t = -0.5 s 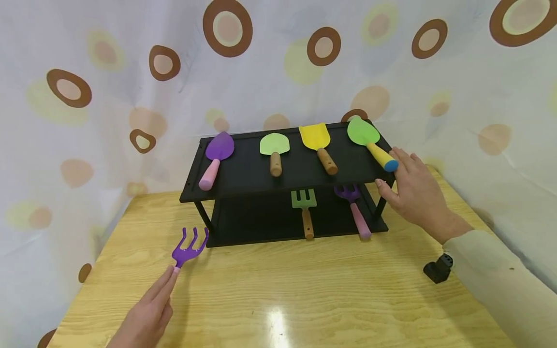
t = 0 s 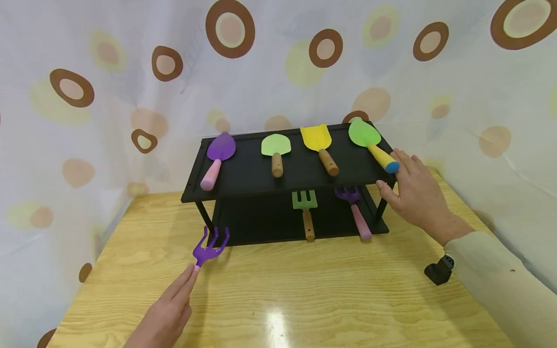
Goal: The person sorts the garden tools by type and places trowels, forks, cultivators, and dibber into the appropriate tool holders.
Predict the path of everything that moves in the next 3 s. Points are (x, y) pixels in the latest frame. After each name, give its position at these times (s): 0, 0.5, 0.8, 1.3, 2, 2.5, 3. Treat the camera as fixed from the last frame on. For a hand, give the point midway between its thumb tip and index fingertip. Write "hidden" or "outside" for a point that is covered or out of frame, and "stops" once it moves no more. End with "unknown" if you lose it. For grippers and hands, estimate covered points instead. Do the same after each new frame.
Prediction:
purple hand cultivator with pink handle: (204, 255) (221, 245) (231, 236) (241, 226) (247, 219) (250, 214) (251, 211)
left hand: (203, 278) (217, 272) (231, 255) (242, 245) (252, 238) (262, 237) (258, 235)

